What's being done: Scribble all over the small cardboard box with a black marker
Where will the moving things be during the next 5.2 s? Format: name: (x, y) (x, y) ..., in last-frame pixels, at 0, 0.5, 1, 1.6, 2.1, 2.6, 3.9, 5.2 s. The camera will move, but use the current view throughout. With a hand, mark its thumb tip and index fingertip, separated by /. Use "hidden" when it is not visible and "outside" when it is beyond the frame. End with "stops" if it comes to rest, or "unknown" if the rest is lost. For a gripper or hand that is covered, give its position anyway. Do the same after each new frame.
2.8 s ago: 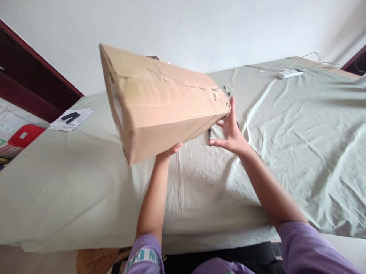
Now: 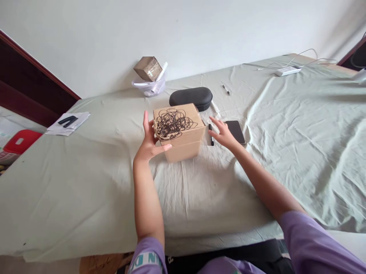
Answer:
small cardboard box with scribbles: (180, 132) (185, 135) (185, 135) (198, 136) (212, 147) (211, 145) (181, 125) (179, 130)
black marker: (211, 135) (217, 127) (224, 129) (259, 131) (263, 141) (271, 135) (247, 147) (212, 141)
black marker cap: hidden (207, 127) (207, 127) (207, 127) (207, 127) (207, 127) (193, 139) (206, 132)
left hand: (173, 147)/(146, 111) (178, 148)/(161, 116) (177, 149)/(161, 116) (189, 158)/(174, 115) (193, 168)/(193, 123) (193, 168)/(189, 122) (198, 132)/(200, 137) (179, 141)/(155, 114)
right hand: (208, 131)/(208, 118) (212, 129)/(213, 130) (213, 125)/(215, 130) (228, 132)/(229, 133) (235, 131)/(233, 134) (236, 126)/(237, 134) (228, 140)/(219, 136) (223, 136)/(239, 125)

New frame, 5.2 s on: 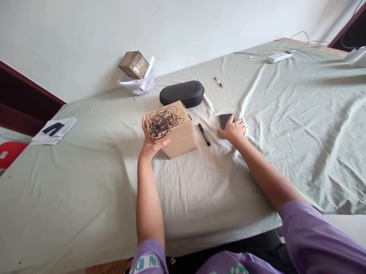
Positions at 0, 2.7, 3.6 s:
small cardboard box with scribbles: (171, 129) (180, 125) (182, 127)
smartphone: (228, 123) (217, 118) (219, 126)
left hand: (171, 141)/(143, 114) (181, 147)/(151, 115) (180, 147)/(153, 114)
right hand: (218, 130)/(234, 117) (236, 104)/(197, 123) (217, 126)/(222, 125)

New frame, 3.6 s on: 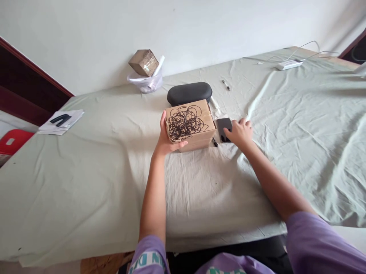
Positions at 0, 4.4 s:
small cardboard box with scribbles: (190, 126) (223, 124)
left hand: (187, 147)/(163, 112) (161, 201)/(152, 122)
right hand: (223, 129)/(228, 128) (297, 82)/(246, 92)

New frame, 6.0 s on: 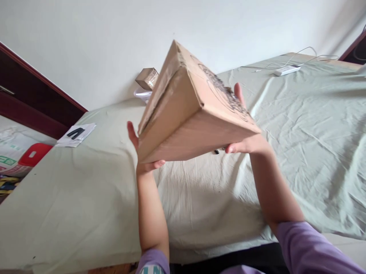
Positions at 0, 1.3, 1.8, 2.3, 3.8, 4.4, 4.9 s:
small cardboard box with scribbles: (192, 110) (177, 142) (182, 167) (219, 129) (187, 135) (184, 140) (187, 141)
right hand: (224, 162)/(242, 81) (232, 176)/(220, 89) (225, 167)/(190, 110) (249, 171)/(249, 87) (229, 131)/(208, 99) (208, 139)/(209, 139) unknown

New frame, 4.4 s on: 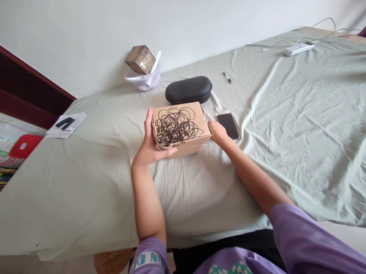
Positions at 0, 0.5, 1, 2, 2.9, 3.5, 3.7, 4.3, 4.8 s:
black marker: hidden hidden (251, 113) (233, 124) (213, 120) (206, 148) (228, 137) (221, 131) (208, 127)
black marker cap: hidden hidden hidden hidden (204, 114) (176, 138) (171, 134) (188, 141) (205, 120)
left hand: (178, 153)/(150, 108) (180, 154)/(155, 109) (182, 157)/(158, 109) (184, 157)/(162, 110) (173, 148)/(153, 114) (171, 134)/(172, 132) (162, 129)/(166, 131) (199, 149)/(192, 140) (175, 148)/(151, 110)

